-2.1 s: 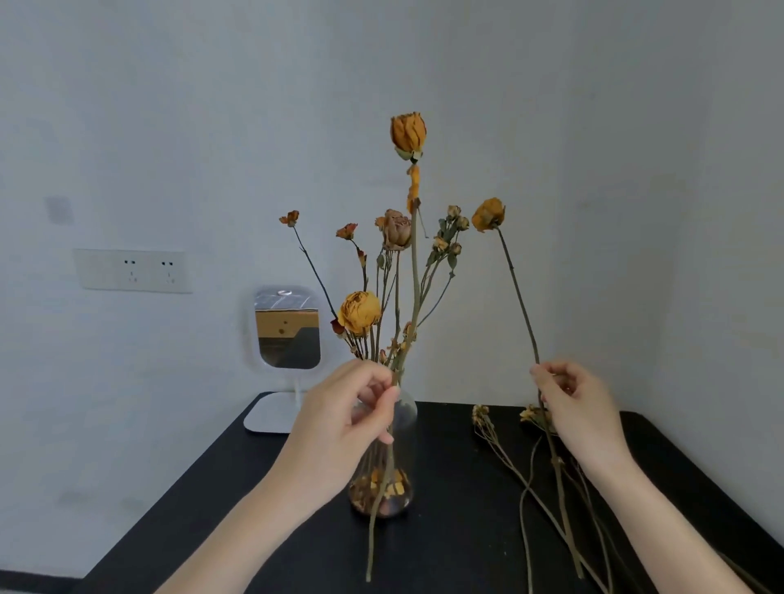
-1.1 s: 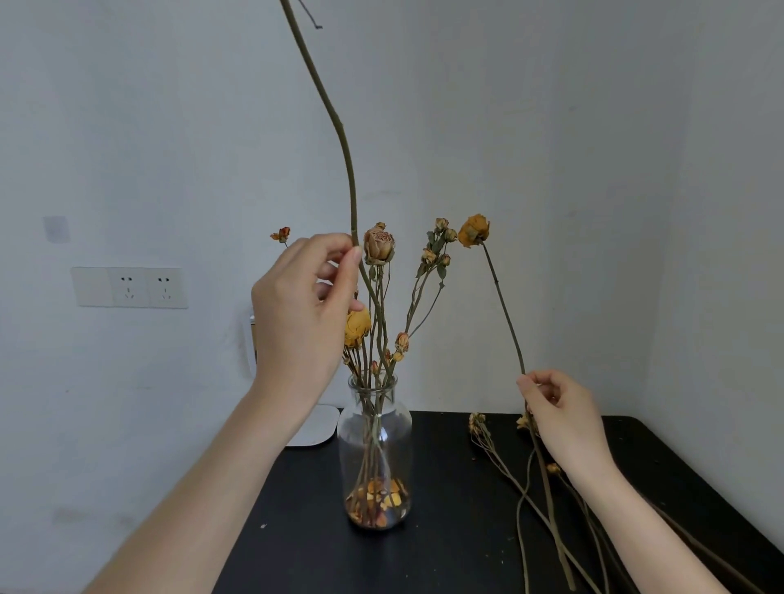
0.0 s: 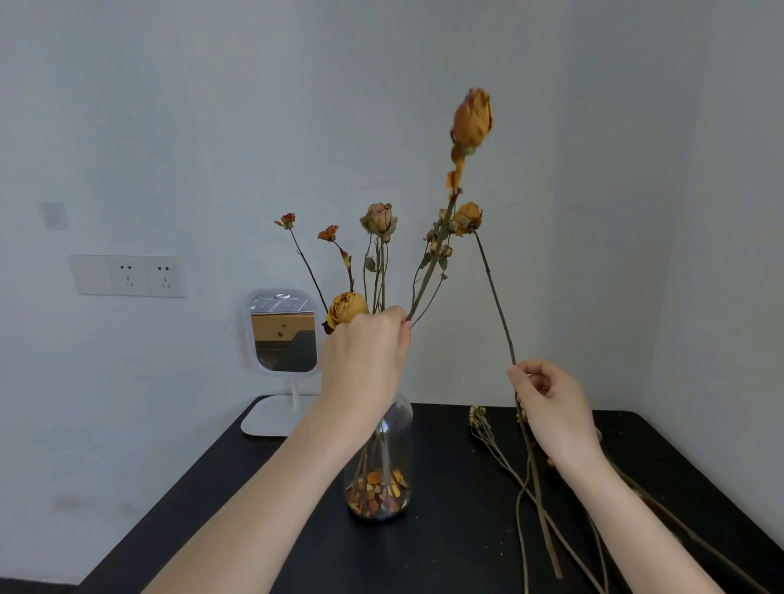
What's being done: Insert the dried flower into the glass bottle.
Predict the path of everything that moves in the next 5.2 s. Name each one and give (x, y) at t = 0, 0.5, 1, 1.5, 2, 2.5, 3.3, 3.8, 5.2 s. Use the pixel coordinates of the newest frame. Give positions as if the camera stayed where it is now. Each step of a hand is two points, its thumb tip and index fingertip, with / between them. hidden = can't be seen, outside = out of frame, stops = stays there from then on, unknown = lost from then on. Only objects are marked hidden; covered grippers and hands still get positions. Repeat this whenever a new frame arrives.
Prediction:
clear glass bottle: (382, 456) (382, 456) (382, 456) (383, 443) (368, 447) (366, 448) (365, 452) (363, 451) (366, 443)
dried orange rosebud with petals on its stem: (424, 284) (423, 289) (311, 302) stops
dried yellow rose on a long dark stem: (516, 374) (510, 374) (505, 369) (528, 316) (577, 277) (549, 234) (372, 305) (358, 320) (355, 324)
left hand: (409, 311)/(405, 309) (424, 296)/(417, 291) (410, 384)/(392, 392) (402, 387)/(362, 371) (390, 407)/(369, 371) (389, 404)/(363, 367) (387, 407)/(372, 373) (388, 405)/(372, 372) (521, 493)/(502, 491)
right hand: (509, 364)/(507, 366) (503, 370)/(500, 371) (501, 364)/(497, 366) (520, 334)/(513, 335) (526, 304)/(510, 309) (490, 276)/(473, 285) (362, 344)/(365, 351) (356, 331)/(358, 327) (551, 495)/(554, 504)

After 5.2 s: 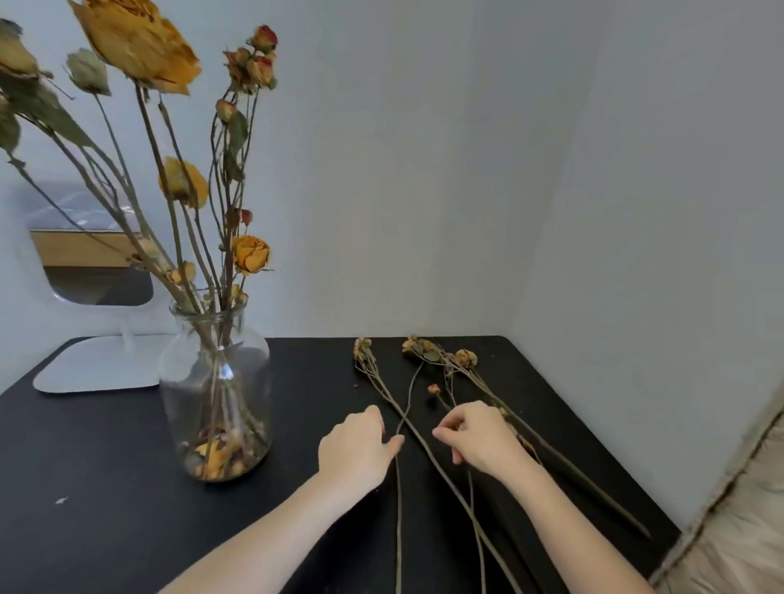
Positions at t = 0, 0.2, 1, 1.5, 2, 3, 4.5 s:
dried orange rose on a curved stem: (398, 465) (396, 462) (374, 453) (368, 454) (361, 420) outside (221, 191)
leafy dried spray with small yellow roses: (527, 429) (527, 429) (527, 429) (514, 401) (498, 339) (367, 279) (347, 300)
left hand: (402, 427)/(383, 425) (399, 430)/(389, 433) (379, 423)/(378, 432) (375, 429)/(372, 436) (365, 394)/(363, 406) (95, 236)/(105, 250) (207, 216)/(201, 216)
right hand: (431, 425)/(433, 432) (419, 443)/(427, 440) (442, 405)/(450, 409) (511, 399)/(514, 406) (493, 345)/(491, 349) (373, 299)/(361, 304) (353, 312)/(346, 321)

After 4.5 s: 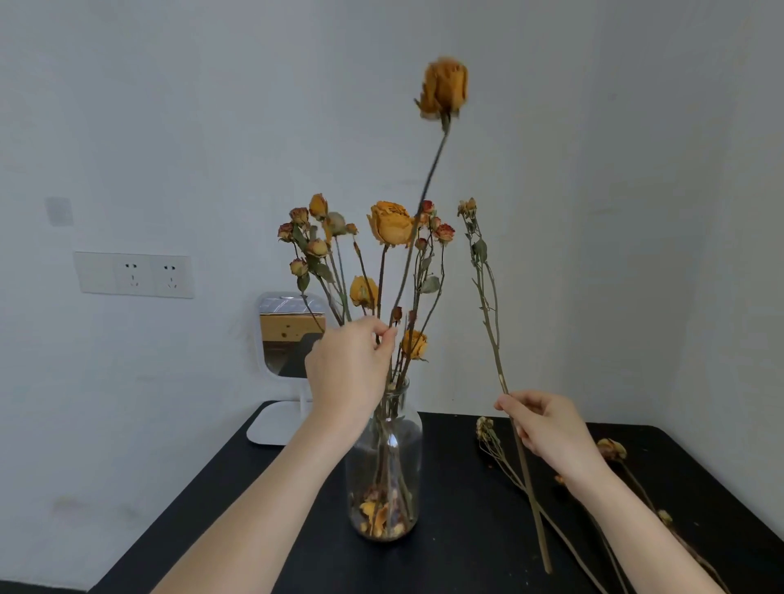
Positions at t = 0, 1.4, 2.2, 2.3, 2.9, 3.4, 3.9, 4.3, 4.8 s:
dried orange rose on a curved stem: (399, 300) (337, 340) stops
leafy dried spray with small yellow roses: (503, 386) (575, 273) (567, 220) (545, 214) (414, 245) (421, 272) (417, 320) (413, 338) (392, 326)
left hand: (396, 320)/(387, 319) (411, 402)/(380, 390) (402, 416)/(376, 382) (403, 418)/(378, 381) (402, 420)/(380, 377) (402, 418)/(378, 377) (402, 419)/(379, 379) (398, 417)/(380, 373) (389, 417)/(373, 374)
right hand: (498, 394)/(491, 402) (521, 322)/(500, 333) (490, 290)/(468, 301) (472, 294)/(449, 307) (397, 296)/(396, 312) (403, 302)/(404, 302) (396, 322)/(402, 329) (393, 350)/(397, 358) (412, 362)/(413, 364)

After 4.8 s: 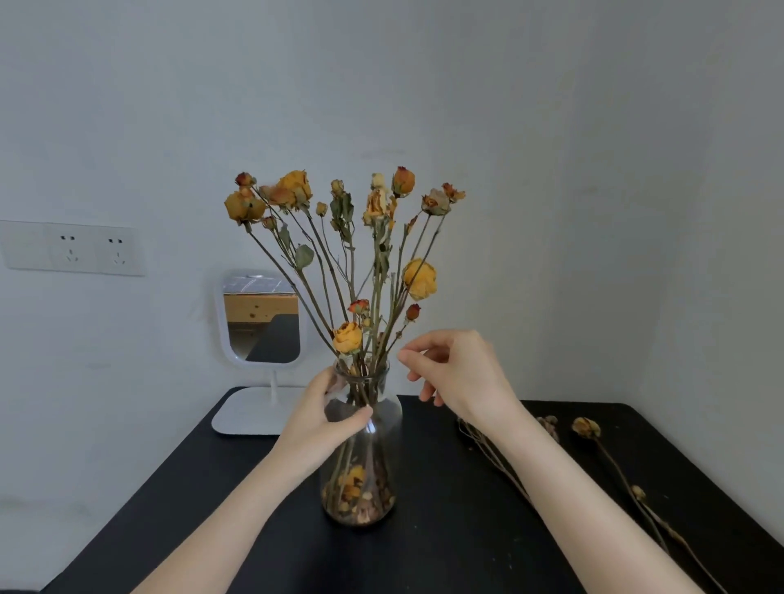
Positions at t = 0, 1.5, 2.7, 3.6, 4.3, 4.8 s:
dried spray of pale cream roses: (510, 478) (542, 531) (488, 308) (215, 95) (347, 164) (347, 272)
thin dried sprig with small red buds: hidden (638, 577) (590, 515) (531, 483) (519, 482) (506, 477)
left hand: (371, 407)/(352, 361) (515, 477)/(508, 493) (460, 352)/(478, 346) (249, 191)/(270, 187) (357, 232)/(357, 233) (359, 296)/(356, 300)
right hand: (397, 349)/(399, 352) (598, 508)/(604, 516) (546, 429)/(546, 441) (501, 422)/(504, 436) (491, 423)/(492, 436) (481, 425)/(484, 440)

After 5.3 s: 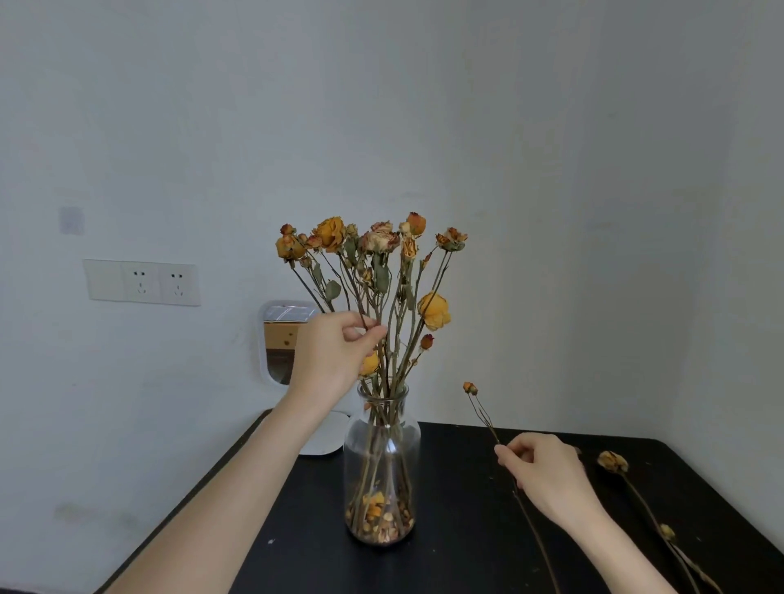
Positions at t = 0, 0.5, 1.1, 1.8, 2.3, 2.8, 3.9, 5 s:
clear glass bottle: (381, 473) (391, 477) (384, 482) (382, 488) (383, 485) (385, 488) (380, 492) (384, 482)
thin dried sprig with small red buds: (516, 492) (507, 458) (532, 335) (517, 321) (466, 317) (397, 369) (374, 405) hidden
dried brownish-yellow rose: (657, 524) (657, 524) (657, 524) (657, 524) (657, 524) (657, 524) (657, 524) outside
left hand: (383, 322)/(377, 318) (411, 415)/(363, 394) (401, 429)/(387, 397) (402, 430)/(375, 387) (404, 431)/(381, 384) (414, 429)/(388, 383) (402, 433)/(381, 392) (646, 534)/(623, 534)
right hand: (494, 443)/(495, 454) (497, 402)/(493, 404) (534, 326)/(517, 335) (521, 311)/(503, 317) (461, 313)/(450, 319) (384, 360)/(387, 368) (369, 390)/(368, 387) (674, 555)/(687, 567)

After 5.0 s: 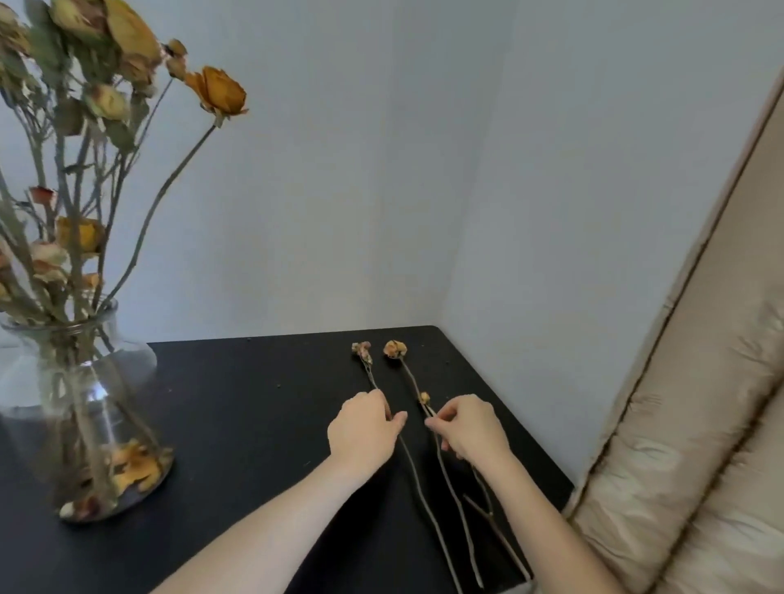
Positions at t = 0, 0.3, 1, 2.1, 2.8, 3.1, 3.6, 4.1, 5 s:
dried sprig of pink rosebuds: (410, 465) (405, 461) (371, 440) outside outside outside outside outside outside
dried brownish-yellow rose: (441, 463) (437, 456) (441, 430) (252, 310) (241, 180) (257, 0) (151, 100) (107, 239) (125, 259)
left hand: (405, 406)/(389, 410) (401, 415)/(384, 429) (368, 376)/(372, 394) (53, 380)/(45, 418) outside outside outside outside outside
right hand: (425, 416)/(433, 423) (423, 427)/(432, 427) (424, 395)/(426, 409) (259, 298)/(258, 302) (241, 199)/(234, 209) (211, 76)/(192, 92) (123, 151)/(119, 159) (98, 258)/(103, 270) (117, 265)/(108, 258)

